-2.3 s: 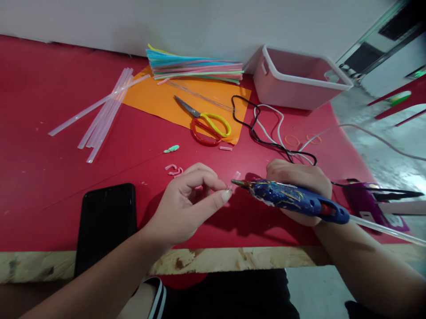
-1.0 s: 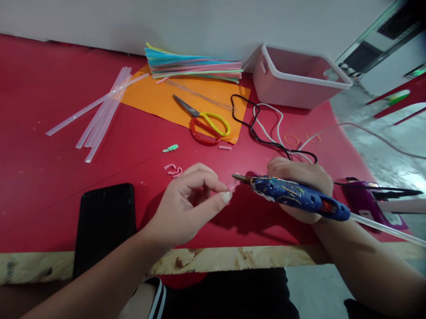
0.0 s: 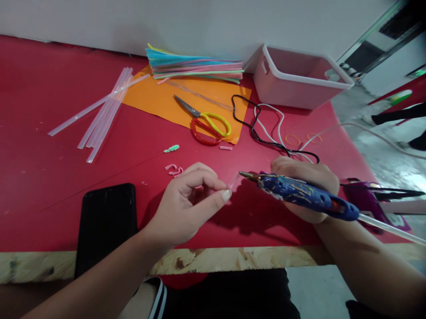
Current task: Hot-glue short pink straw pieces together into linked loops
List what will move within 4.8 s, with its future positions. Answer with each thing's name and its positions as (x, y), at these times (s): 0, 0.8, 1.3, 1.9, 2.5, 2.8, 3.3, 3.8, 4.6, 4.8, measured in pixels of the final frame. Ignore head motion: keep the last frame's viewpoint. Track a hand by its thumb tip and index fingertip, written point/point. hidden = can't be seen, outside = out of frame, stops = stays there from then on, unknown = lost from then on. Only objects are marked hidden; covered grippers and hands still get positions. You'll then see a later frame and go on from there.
blue hot glue gun: hidden (294, 201) (294, 201) (294, 201) (295, 201) (288, 199) (289, 199) (289, 198) (277, 195) (276, 195)
short pink straw piece: (234, 182) (235, 179) (235, 179) (234, 178) (231, 175) (231, 176) (233, 178) (232, 177) (223, 170) (220, 170)
left hand: (230, 192)/(226, 198) (232, 192)/(228, 197) (231, 192)/(228, 198) (231, 191)/(228, 196) (227, 187)/(222, 192) (228, 189)/(223, 194) (231, 192)/(225, 198) (231, 192)/(224, 196) (216, 181)/(215, 188) (215, 181)/(213, 188)

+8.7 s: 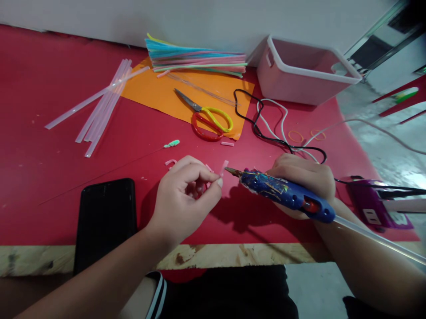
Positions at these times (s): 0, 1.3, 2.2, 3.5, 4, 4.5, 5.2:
blue hot glue gun: (282, 191) (284, 196) (296, 192) (285, 190) (287, 202) (287, 201) (293, 195)
short pink straw piece: (224, 168) (231, 170) (227, 167) (232, 171) (237, 171) (236, 171) (231, 170)
left hand: (216, 184)/(217, 190) (224, 185)/(220, 190) (223, 179)/(218, 185) (227, 182)/(224, 188) (230, 186)/(227, 189) (231, 185)/(226, 189) (226, 183)/(223, 188)
right hand: (268, 198)/(265, 185) (270, 197)/(263, 188) (275, 188)/(271, 182) (272, 184)/(270, 181) (272, 194)/(263, 191) (273, 193)/(264, 189) (277, 185)/(270, 183)

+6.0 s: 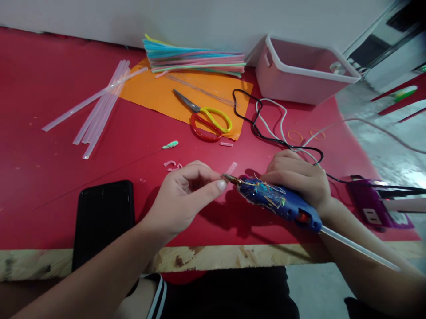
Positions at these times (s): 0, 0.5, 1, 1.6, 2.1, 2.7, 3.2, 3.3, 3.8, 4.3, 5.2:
blue hot glue gun: (276, 198) (277, 198) (278, 194) (279, 192) (280, 190) (277, 195) (266, 176) (253, 175) (240, 177) stops
short pink straw piece: (231, 169) (231, 169) (228, 170) (227, 171) (226, 170) (227, 167) (226, 167) (229, 170) (240, 187) (239, 196) (240, 192)
left hand: (225, 183)/(220, 190) (226, 183)/(223, 189) (225, 183)/(221, 189) (225, 183)/(221, 187) (225, 182)/(219, 188) (224, 180)/(218, 187) (223, 180)/(218, 186) (223, 182)/(220, 189) (227, 192)/(232, 196) (232, 198)/(237, 200) (229, 196)/(234, 201)
right hand: (266, 191)/(259, 187) (267, 190)/(261, 186) (269, 187)/(262, 184) (270, 184)/(264, 181) (271, 183)/(263, 180) (268, 189)/(261, 185) (264, 179)/(258, 171) (264, 180)/(252, 169) (257, 189)/(254, 176) (244, 196)/(244, 193) (247, 191)/(247, 191)

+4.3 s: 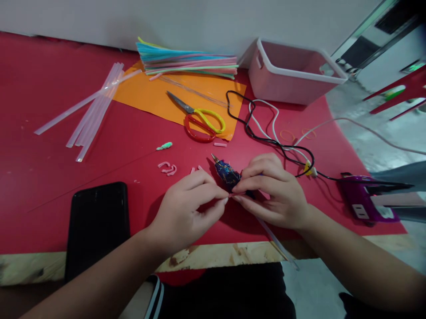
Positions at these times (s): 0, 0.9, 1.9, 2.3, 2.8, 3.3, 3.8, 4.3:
short pink straw piece: (231, 195) (231, 192) (228, 193) (250, 227) (227, 190) (222, 180) stops
left hand: (224, 197)/(229, 199) (221, 195)/(225, 200) (222, 197)/(221, 202) (241, 229)/(236, 226) (218, 193)/(214, 196) (218, 184)/(216, 187) stops
right hand: (236, 196)/(235, 192) (238, 191)/(238, 191) (238, 194)/(234, 195) (261, 233)/(252, 229) (233, 198)/(233, 186) (229, 183)/(228, 181) stops

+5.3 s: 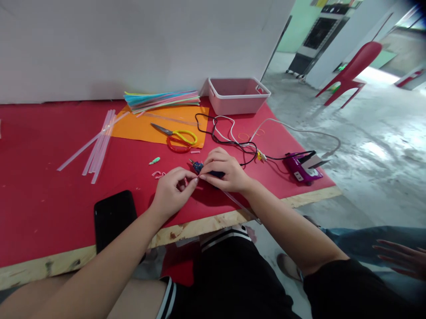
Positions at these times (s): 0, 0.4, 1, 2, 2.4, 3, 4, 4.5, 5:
short pink straw piece: (198, 176) (198, 177) (199, 179) (188, 171) stops
left hand: (196, 180)/(197, 181) (197, 180)/(197, 183) (197, 182)/(197, 184) (186, 175)/(188, 179) (188, 177)/(190, 182) (188, 178)/(188, 186) (187, 179)/(188, 188) (186, 177)/(186, 185) (185, 177)/(186, 185)
right hand: (201, 177)/(201, 177) (201, 178)/(201, 177) (201, 179)/(200, 179) (189, 170)/(188, 167) (191, 172)/(190, 170) (193, 173)/(191, 171) (193, 173)/(192, 171) (190, 172)/(192, 172) (195, 172)/(191, 171)

